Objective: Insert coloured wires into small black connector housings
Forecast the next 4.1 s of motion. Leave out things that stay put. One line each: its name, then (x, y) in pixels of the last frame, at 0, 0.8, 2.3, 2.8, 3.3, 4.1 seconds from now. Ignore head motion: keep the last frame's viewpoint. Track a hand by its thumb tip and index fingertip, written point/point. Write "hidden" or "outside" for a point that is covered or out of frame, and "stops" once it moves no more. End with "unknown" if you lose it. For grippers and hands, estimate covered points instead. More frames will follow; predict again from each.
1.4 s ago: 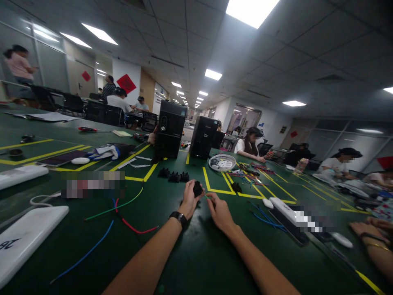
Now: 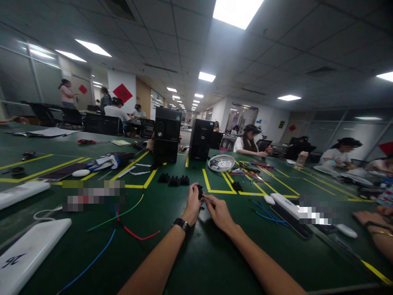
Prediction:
black connector housing: (200, 193) (196, 193) (193, 190) (194, 188) (195, 190) (190, 187)
left hand: (196, 185)/(198, 185) (193, 183)/(194, 186) (190, 183)/(190, 180) (187, 180)/(188, 178) (187, 184)/(187, 182) (184, 180)/(182, 178)
right hand: (207, 202)/(201, 194) (204, 204)/(201, 205) (202, 201)/(201, 211) (201, 202)/(198, 208) (200, 203)/(198, 209) (206, 202)/(204, 210)

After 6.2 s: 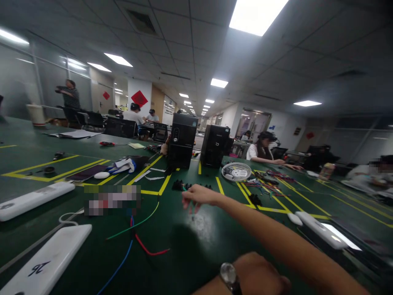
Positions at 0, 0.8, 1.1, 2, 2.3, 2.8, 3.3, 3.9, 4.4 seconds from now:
black connector housing: (255, 200) (242, 200) (222, 212) (218, 212) (215, 206) (218, 209) (221, 210) (223, 214) (221, 215)
short green wire: (184, 189) hidden hidden hidden (145, 233) stops
short blue wire: hidden hidden hidden (279, 195) (230, 215) (231, 216) (230, 217) (232, 219) (232, 221)
left hand: outside (241, 216)/(237, 210) (225, 205)/(220, 202) (220, 203)/(223, 203) (214, 198)/(216, 198) (220, 200)/(223, 199) (224, 202)/(226, 200) (223, 202)/(223, 204) (224, 205)/(224, 206)
right hand: (182, 194)/(187, 205) (242, 200)/(242, 196) (232, 215)/(228, 210) (284, 201)/(277, 195) (234, 219)/(230, 224) (233, 218)/(229, 225) (233, 221)/(229, 229) (234, 221)/(230, 217) (234, 223)/(229, 223)

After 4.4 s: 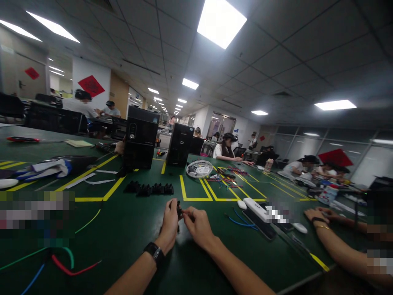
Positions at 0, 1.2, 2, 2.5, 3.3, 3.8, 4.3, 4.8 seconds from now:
black connector housing: (179, 211) (181, 211) (177, 205) (171, 205) (171, 205) (168, 199) (154, 198) (176, 210)
short blue wire: (184, 213) (184, 212) (182, 210) (176, 215) (173, 220) (173, 215) (176, 212) hidden
left hand: (177, 200)/(178, 200) (177, 198)/(179, 201) (177, 195)/(179, 195) (167, 197)/(169, 192) (167, 197)/(169, 192) (166, 194)/(168, 188) (149, 192)/(148, 187) (169, 195)/(170, 195)
right hand: (185, 215)/(181, 216) (185, 212)/(181, 212) (183, 213)/(183, 208) (179, 215)/(176, 224) (172, 223)/(168, 236) (178, 215)/(174, 228) (179, 215)/(177, 226) (177, 218)/(177, 206)

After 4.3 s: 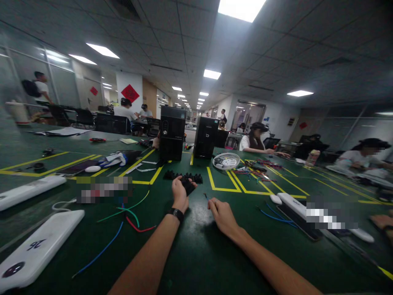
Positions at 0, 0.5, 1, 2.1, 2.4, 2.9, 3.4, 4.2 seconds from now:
black connector housing: (187, 185) (207, 197) (209, 179) (209, 179) (213, 179) hidden hidden hidden
row of black connector housings: (183, 177) (183, 177) (193, 177) (193, 177) (199, 178) (226, 181) stops
left hand: (183, 179)/(181, 175) (200, 183)/(200, 183) (196, 168)/(198, 161) (177, 182)/(180, 172) (184, 183)/(186, 174) (213, 186)/(210, 181) (186, 163)/(185, 159) (185, 189)/(188, 179)
right hand: (210, 201)/(208, 210) (208, 204)/(208, 194) (209, 182)/(209, 181) (211, 181)/(210, 180) (217, 182)/(214, 180) (237, 198)/(231, 191) (218, 197)/(216, 202) (256, 199)/(254, 193)

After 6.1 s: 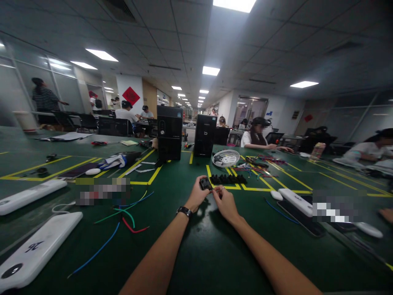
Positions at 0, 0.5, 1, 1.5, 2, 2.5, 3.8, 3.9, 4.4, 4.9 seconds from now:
black connector housing: (205, 184) (206, 184) (207, 183) (210, 182) (212, 188) (213, 187) (214, 189) (213, 190) (207, 191) (205, 189)
short blue wire: (212, 189) (212, 189) (213, 189) (214, 190) (214, 195) (216, 194) (216, 196) (216, 197) (211, 198) (210, 195)
left hand: (209, 191)/(207, 178) (212, 190)/(208, 177) (214, 189)/(204, 172) (209, 184)/(211, 176) (211, 179)/(215, 178) (211, 180)/(214, 177) (212, 180)/(216, 180) (212, 181)/(216, 180) (206, 182)/(208, 181) unknown
right hand: (213, 191)/(213, 193) (214, 191)/(213, 194) (214, 190)/(214, 194) (213, 190)/(214, 199) (213, 194)/(215, 204) (214, 191)/(219, 202) (214, 193)/(220, 204) (214, 193)/(220, 205) (212, 199)/(213, 207) (214, 195)/(215, 203)

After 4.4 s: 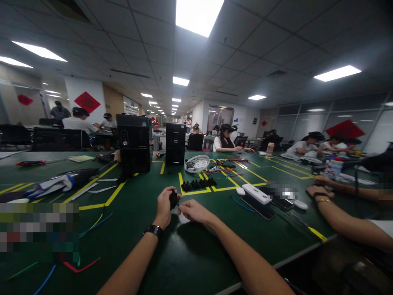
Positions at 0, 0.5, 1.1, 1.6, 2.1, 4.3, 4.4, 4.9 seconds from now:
black connector housing: (174, 199) (172, 198) (171, 197) (170, 196) (152, 195) (138, 191) stops
black connector housing: hidden hidden hidden hidden (185, 187) (185, 187) (184, 188) (175, 197)
short blue wire: (179, 206) (178, 203) (175, 204) (175, 203) (177, 206) (103, 218) stops
right hand: (179, 207)/(180, 215) (180, 202)/(183, 210) (176, 206)/(176, 215) (178, 202)/(177, 213) (178, 206)/(179, 215) (141, 188)/(143, 188) (165, 185)/(166, 182) (165, 198)/(166, 192)

